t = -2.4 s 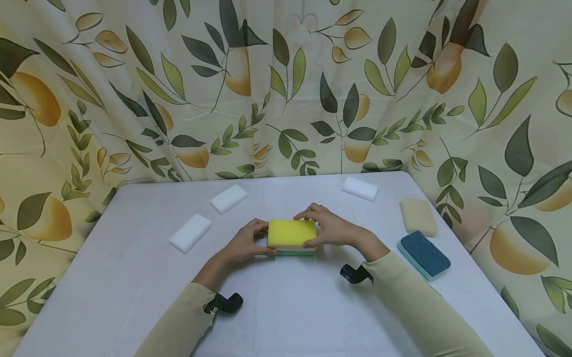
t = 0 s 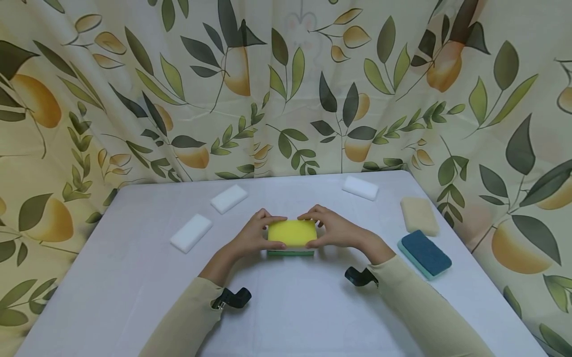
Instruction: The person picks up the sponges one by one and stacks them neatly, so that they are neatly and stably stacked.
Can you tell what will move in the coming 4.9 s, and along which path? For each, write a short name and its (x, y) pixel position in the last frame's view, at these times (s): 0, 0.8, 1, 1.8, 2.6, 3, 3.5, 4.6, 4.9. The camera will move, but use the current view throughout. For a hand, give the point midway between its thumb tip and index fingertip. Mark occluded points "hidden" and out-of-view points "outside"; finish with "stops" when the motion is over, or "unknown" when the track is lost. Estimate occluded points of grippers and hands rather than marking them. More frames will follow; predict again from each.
right hand: (310, 233) (339, 220) (354, 213) (415, 191) (434, 211) stops

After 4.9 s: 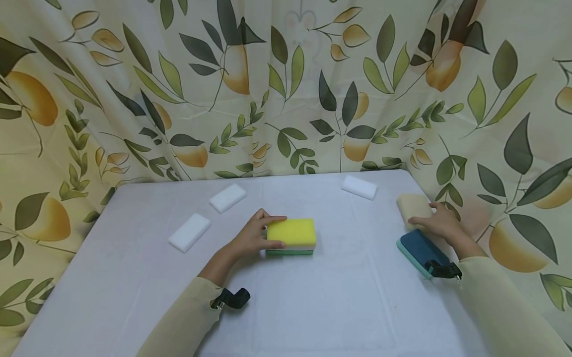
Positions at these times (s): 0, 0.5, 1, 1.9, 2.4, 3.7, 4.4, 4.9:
beige sponge: (415, 211) (412, 209) (404, 205) (390, 202) (378, 201) (354, 199) (343, 200) (335, 202)
right hand: (432, 211) (430, 210) (422, 206) (407, 202) (394, 201) (370, 200) (360, 201) (352, 203)

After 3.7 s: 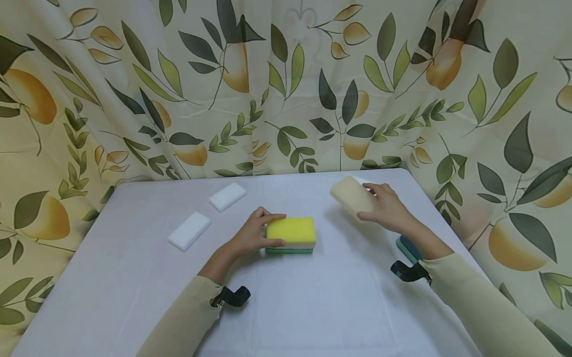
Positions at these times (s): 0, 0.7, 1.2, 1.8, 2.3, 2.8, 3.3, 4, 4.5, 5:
beige sponge: (354, 198) (343, 199) (334, 201) (326, 203) (319, 205) (312, 209) (306, 213) (298, 220) (293, 224) (292, 225)
right hand: (370, 199) (360, 200) (352, 201) (343, 204) (336, 206) (330, 210) (324, 214) (315, 219) (310, 222) (309, 222)

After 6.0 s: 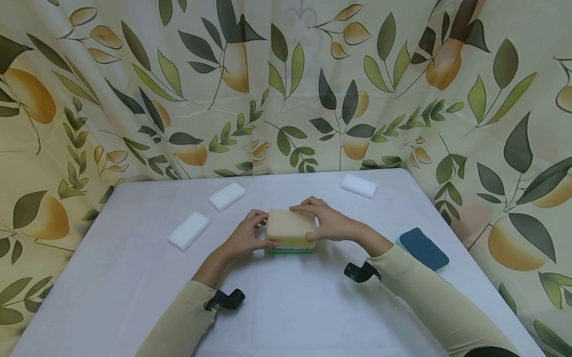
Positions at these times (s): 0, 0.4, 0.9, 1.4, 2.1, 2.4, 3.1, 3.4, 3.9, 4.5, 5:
right hand: (309, 223) (308, 223) (308, 223) (308, 223) (308, 223) (310, 222) (317, 223) (318, 223) (338, 224) (380, 224) (429, 234)

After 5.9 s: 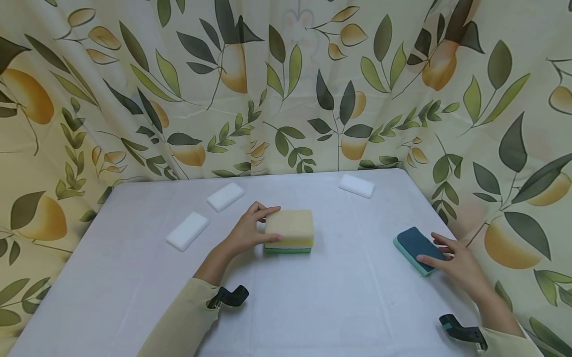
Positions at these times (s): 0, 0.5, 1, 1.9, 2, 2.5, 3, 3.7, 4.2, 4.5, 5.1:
blue and teal scouring sponge: (419, 251) (419, 251) (418, 249) (414, 247) (413, 246) (411, 243) (404, 239) (386, 223) (372, 218) (364, 214) (352, 212)
right hand: (434, 245) (430, 246) (429, 247) (426, 244) (425, 244) (422, 240) (415, 236) (396, 221) (383, 215) (375, 213) (365, 210)

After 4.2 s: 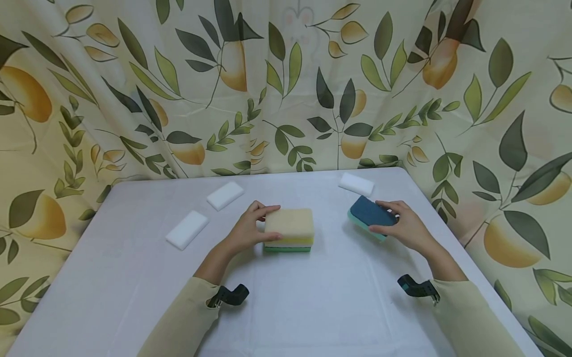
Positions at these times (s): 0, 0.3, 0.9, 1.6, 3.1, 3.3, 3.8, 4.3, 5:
blue and teal scouring sponge: (372, 217) (365, 213) (353, 210) (338, 207) (310, 208) (307, 209) (300, 210) (292, 213) (290, 215)
right hand: (383, 214) (375, 211) (365, 209) (349, 205) (320, 207) (317, 209) (310, 209) (303, 210) (301, 213)

